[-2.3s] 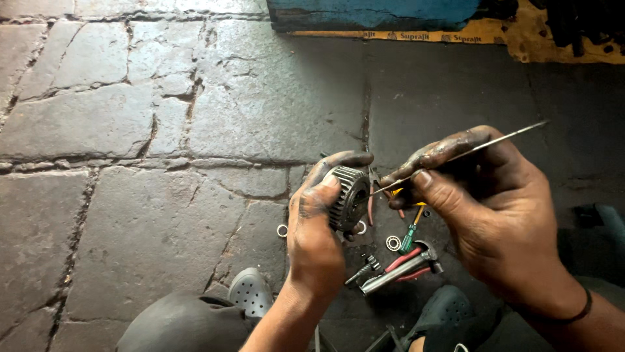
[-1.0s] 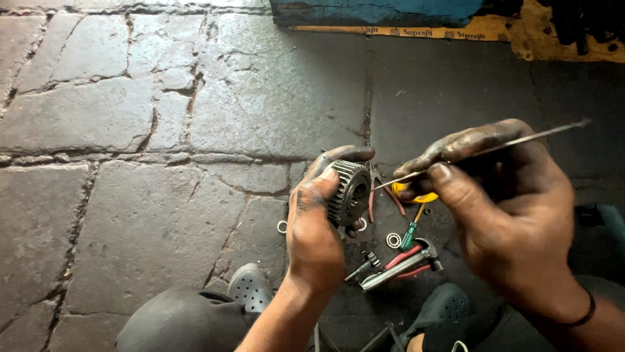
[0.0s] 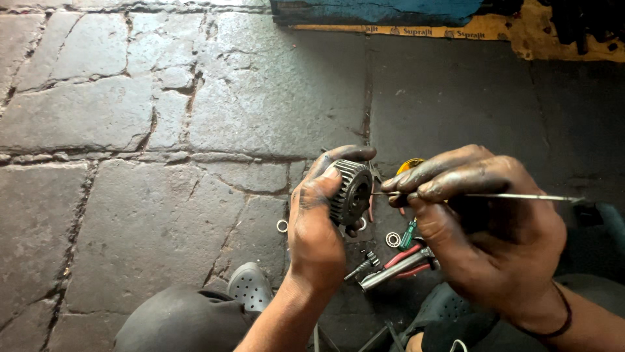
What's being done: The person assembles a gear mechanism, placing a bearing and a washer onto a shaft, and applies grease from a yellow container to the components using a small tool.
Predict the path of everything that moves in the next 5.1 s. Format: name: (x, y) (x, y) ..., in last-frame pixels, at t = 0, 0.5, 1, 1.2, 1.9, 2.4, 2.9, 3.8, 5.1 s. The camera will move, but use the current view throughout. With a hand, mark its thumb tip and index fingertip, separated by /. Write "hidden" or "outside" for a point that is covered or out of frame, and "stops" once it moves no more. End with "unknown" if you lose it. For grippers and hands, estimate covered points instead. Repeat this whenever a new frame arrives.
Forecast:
toothed metal gear: (351, 193) (348, 190) (343, 189) (340, 189) (336, 190) (339, 191) (332, 187) (355, 200) (358, 200)
thin flat metal tool: (478, 196) (468, 254) (486, 220) (452, 211) (374, 188) (372, 187) (387, 179) (379, 252) (376, 257)
left hand: (327, 172)/(368, 152) (322, 168)/(363, 154) (316, 168)/(358, 155) (314, 170)/(354, 153) (311, 172)/(348, 150) (315, 173)/(353, 154) (300, 166)/(344, 150) (334, 178)/(351, 144) (337, 181)/(356, 180)
right hand: (423, 202)/(436, 185) (390, 240)/(406, 219) (426, 218)/(434, 188) (420, 182)/(399, 153) (402, 200)/(389, 184) (396, 200)/(384, 186) (419, 184)/(411, 172) (398, 247)/(371, 205) (382, 232)/(367, 206)

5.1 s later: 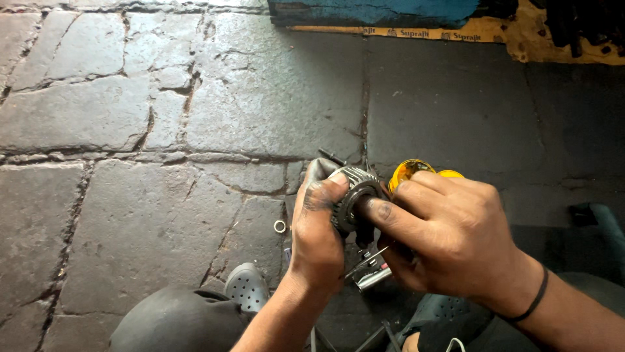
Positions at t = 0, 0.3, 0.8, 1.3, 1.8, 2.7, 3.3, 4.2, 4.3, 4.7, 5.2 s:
toothed metal gear: (356, 199) (357, 203) (349, 200) (343, 196) (344, 194) (335, 190) (320, 183) (322, 183) (323, 181) (335, 184) (324, 188)
thin flat metal tool: (374, 256) (373, 258) (387, 266) (381, 188) (411, 184) (456, 179) hidden hidden (415, 155) (428, 141) (448, 168)
left hand: (335, 180)/(353, 180) (336, 180)/(351, 182) (326, 171)/(341, 176) (318, 169)/(338, 173) (328, 181)/(330, 166) (318, 179)/(324, 162) (296, 174)/(309, 160) (301, 170)/(316, 162) (302, 166)/(315, 159) (313, 158)/(326, 156) (304, 162)/(316, 162)
right hand: (380, 231)/(365, 205) (380, 239)/(365, 208) (383, 241)/(362, 194) (392, 203)/(380, 185) (384, 207)/(373, 192) (450, 140)/(449, 136) (444, 199)/(435, 178) (428, 180)/(421, 179) (421, 169)/(409, 164) (431, 135)/(394, 118) (470, 202)/(389, 171)

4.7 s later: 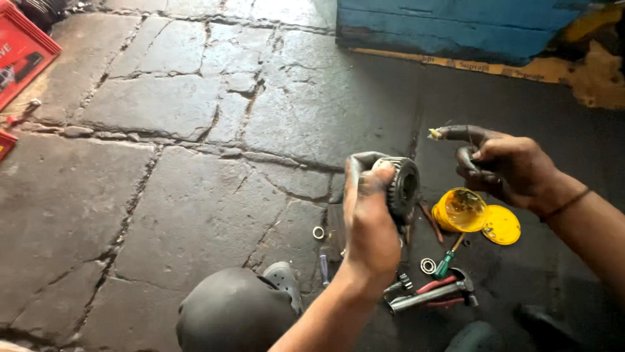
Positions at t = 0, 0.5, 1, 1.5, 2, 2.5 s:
toothed metal gear: (398, 190) (390, 192) (404, 197) (409, 197) stops
thin flat metal tool: (476, 161) (510, 182) (469, 234) (425, 247) stops
left hand: (381, 165)/(390, 165) (375, 168)/(382, 170) (375, 162)/(392, 175) (393, 163)/(401, 178) (393, 166)/(404, 182) (396, 164)/(406, 180)
right hand: (480, 156)/(442, 138) (531, 213)/(449, 182) (478, 254)/(434, 202) (446, 242)/(423, 213) (456, 246)/(431, 214) (443, 241)/(430, 213)

